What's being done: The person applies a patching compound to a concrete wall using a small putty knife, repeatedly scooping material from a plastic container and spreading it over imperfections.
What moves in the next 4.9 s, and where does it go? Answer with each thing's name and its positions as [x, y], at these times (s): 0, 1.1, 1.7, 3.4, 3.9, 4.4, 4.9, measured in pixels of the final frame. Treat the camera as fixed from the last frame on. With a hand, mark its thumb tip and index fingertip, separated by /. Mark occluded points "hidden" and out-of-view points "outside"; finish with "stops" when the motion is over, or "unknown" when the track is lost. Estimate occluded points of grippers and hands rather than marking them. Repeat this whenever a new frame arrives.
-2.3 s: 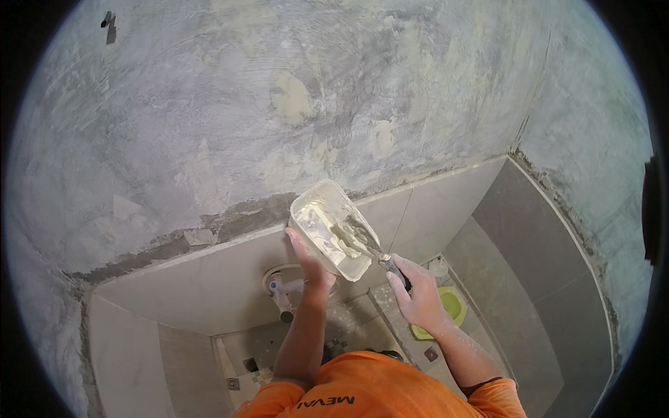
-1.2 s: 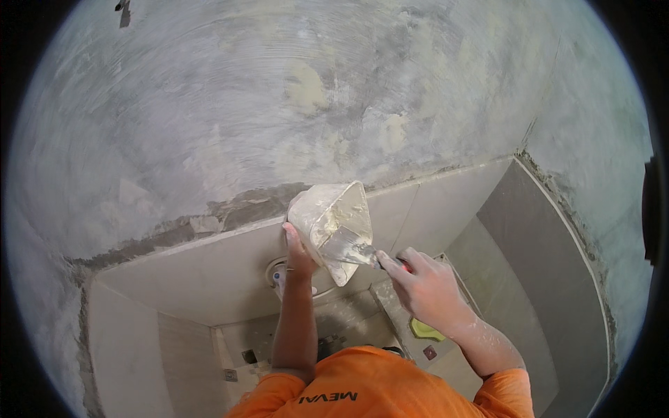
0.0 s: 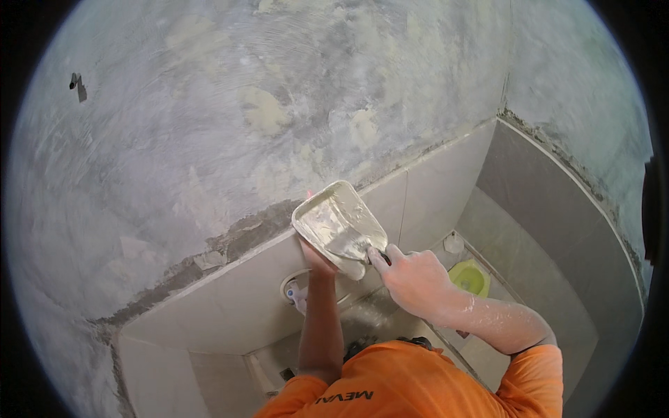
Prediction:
white plastic tub of putty: [338, 227] [346, 222] [354, 226] [322, 226] [288, 241] stops
putty knife with red and black handle: [362, 249] [375, 197] [378, 209] [394, 206] [354, 97] [367, 159] [342, 151]
left hand: [296, 224]/[316, 206] [302, 213]/[315, 191] [307, 216]/[329, 197] [279, 224]/[302, 205] [259, 241]/[261, 223] [265, 240]/[269, 225] [260, 247]/[271, 234]
right hand: [395, 277]/[376, 250] [404, 211]/[414, 212] [395, 215]/[403, 212] [416, 224]/[398, 218] [357, 134]/[364, 106] [370, 177]/[377, 149] [338, 179]/[353, 155]

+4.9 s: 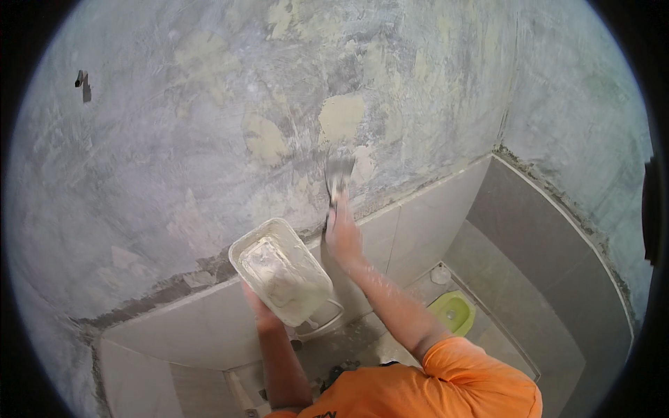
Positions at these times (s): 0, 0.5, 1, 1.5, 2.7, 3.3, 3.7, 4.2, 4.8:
white plastic tub of putty: [281, 271] [275, 272] [275, 284] [271, 292] [373, 295] [324, 294] [247, 333] [202, 353] [143, 310]
putty knife with red and black handle: [338, 184] [337, 115] [348, 247] [325, 229] [416, 328] [391, 319] [322, 316] [239, 314] [193, 186]
left hand: [250, 271]/[261, 259] [244, 271]/[257, 256] [241, 282]/[255, 267] [238, 286]/[251, 268] [335, 308]/[335, 256] [269, 286]/[290, 271] [201, 334]/[228, 309] [162, 357]/[183, 336] [111, 319]/[121, 293]
right hand: [332, 211]/[348, 188] [336, 164]/[344, 127] [353, 264]/[353, 241] [321, 256]/[326, 233] [444, 342]/[432, 322] [419, 314]/[414, 311] [351, 317]/[330, 319] [255, 322]/[244, 321] [199, 220]/[200, 183]

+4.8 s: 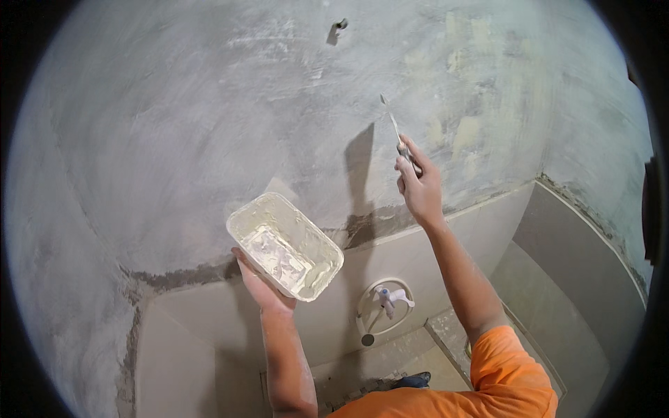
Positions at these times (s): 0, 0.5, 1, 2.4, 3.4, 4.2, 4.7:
white plastic tub of putty: [284, 246] [304, 230] [303, 242] [310, 256] [308, 260] [319, 262] [302, 267]
putty knife with red and black handle: [398, 139] [376, 187] [388, 126] [363, 185] [370, 220] [378, 243] [368, 173]
left hand: [235, 250]/[257, 227] [260, 235]/[281, 215] [259, 239]/[278, 220] [273, 254]/[289, 235] [271, 262]/[286, 242] [283, 260]/[295, 246] [268, 267]/[280, 251]
right hand: [400, 161]/[399, 140] [374, 210]/[382, 186] [381, 159]/[390, 132] [365, 209]/[373, 182] [377, 240]/[379, 216] [375, 257]/[383, 253] [364, 196]/[375, 196]

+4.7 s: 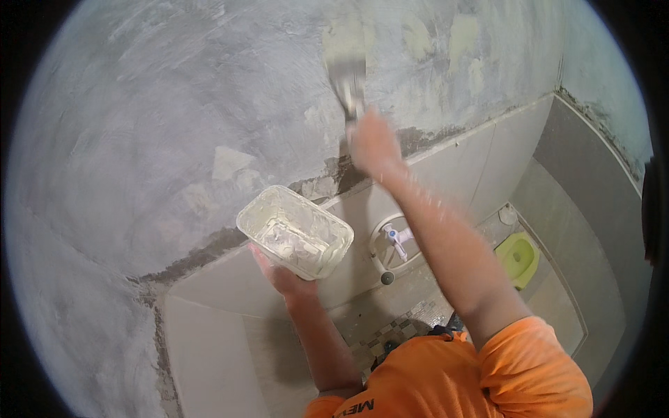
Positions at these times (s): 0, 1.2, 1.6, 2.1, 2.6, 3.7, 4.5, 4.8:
white plastic tub of putty: [295, 232] [369, 216] [413, 211] [430, 214] [430, 216] [406, 186] [442, 192] [426, 194]
putty knife with red and black handle: [352, 97] [440, 204] [467, 222] [471, 222] [464, 224] [457, 234] [453, 234] [460, 243]
left hand: [254, 246]/[266, 219] [318, 221]/[340, 197] [359, 207]/[382, 188] [383, 209]/[398, 190] [383, 211]/[392, 192] [360, 210]/[367, 177] [422, 212]/[384, 157] [395, 195]/[381, 159]
right hand: [353, 127]/[368, 124] [446, 237]/[445, 231] [477, 262]/[476, 248] [475, 254]/[475, 249] [468, 252]/[457, 244] [458, 257]/[460, 253] [479, 242]/[480, 235] [489, 250]/[488, 247]

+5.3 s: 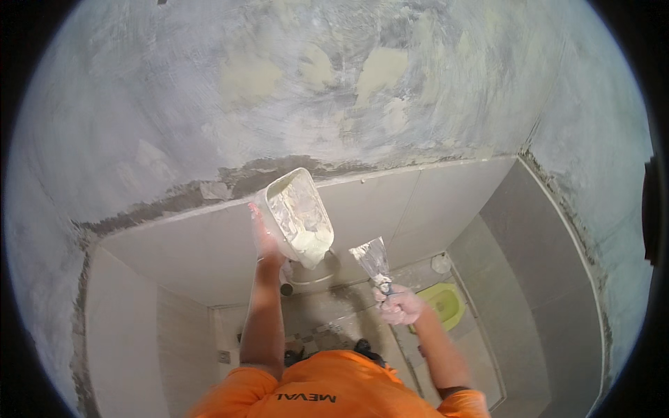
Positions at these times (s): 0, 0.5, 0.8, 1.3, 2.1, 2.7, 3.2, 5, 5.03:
white plastic tub of putty: [296, 216] [284, 236] [231, 240] [210, 245] [179, 252] [191, 252] [215, 237] [340, 232] [336, 234]
putty knife with red and black handle: [379, 275] [373, 217] [314, 163] [330, 200] [317, 153] [297, 191] [292, 235] [413, 293] [416, 287]
left hand: [248, 206]/[275, 190] [234, 235]/[259, 214] [184, 245]/[204, 221] [169, 245]/[192, 228] [146, 249]/[168, 228] [159, 254]/[178, 233] [180, 230]/[200, 212] [300, 211]/[323, 203] [296, 215]/[321, 206]
right hand: [384, 308]/[384, 299] [369, 245]/[372, 240] [313, 187]/[321, 175] [328, 217]/[338, 209] [307, 174]/[317, 179] [288, 210]/[299, 217] [299, 255]/[303, 251] [429, 317]/[427, 312] [430, 314]/[426, 308]

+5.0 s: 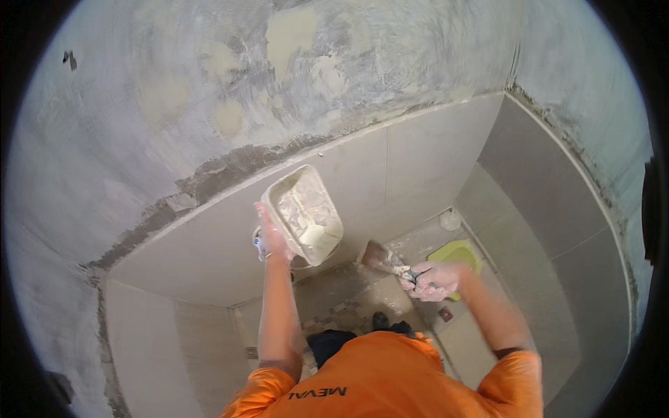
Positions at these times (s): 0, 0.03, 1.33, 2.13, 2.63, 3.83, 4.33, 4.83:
white plastic tub of putty: [303, 214] [300, 217] [180, 262] [154, 284] [171, 267] [161, 283] [168, 288] [255, 232]
putty knife with red and black handle: [395, 268] [398, 261] [317, 185] [250, 175] [344, 140] [240, 212] [257, 185] [345, 217]
left hand: [253, 204]/[281, 188] [252, 208]/[281, 192] [153, 266]/[160, 248] [136, 285]/[139, 263] [149, 270]/[149, 260] [142, 290]/[144, 274] [153, 292]/[150, 276] [206, 226]/[231, 206]
right hand: [418, 293]/[415, 287] [418, 289]/[414, 283] [306, 206]/[310, 211] [250, 195]/[262, 190] [326, 160]/[324, 165] [243, 234]/[252, 232] [250, 207]/[260, 206] [340, 257]/[344, 253]

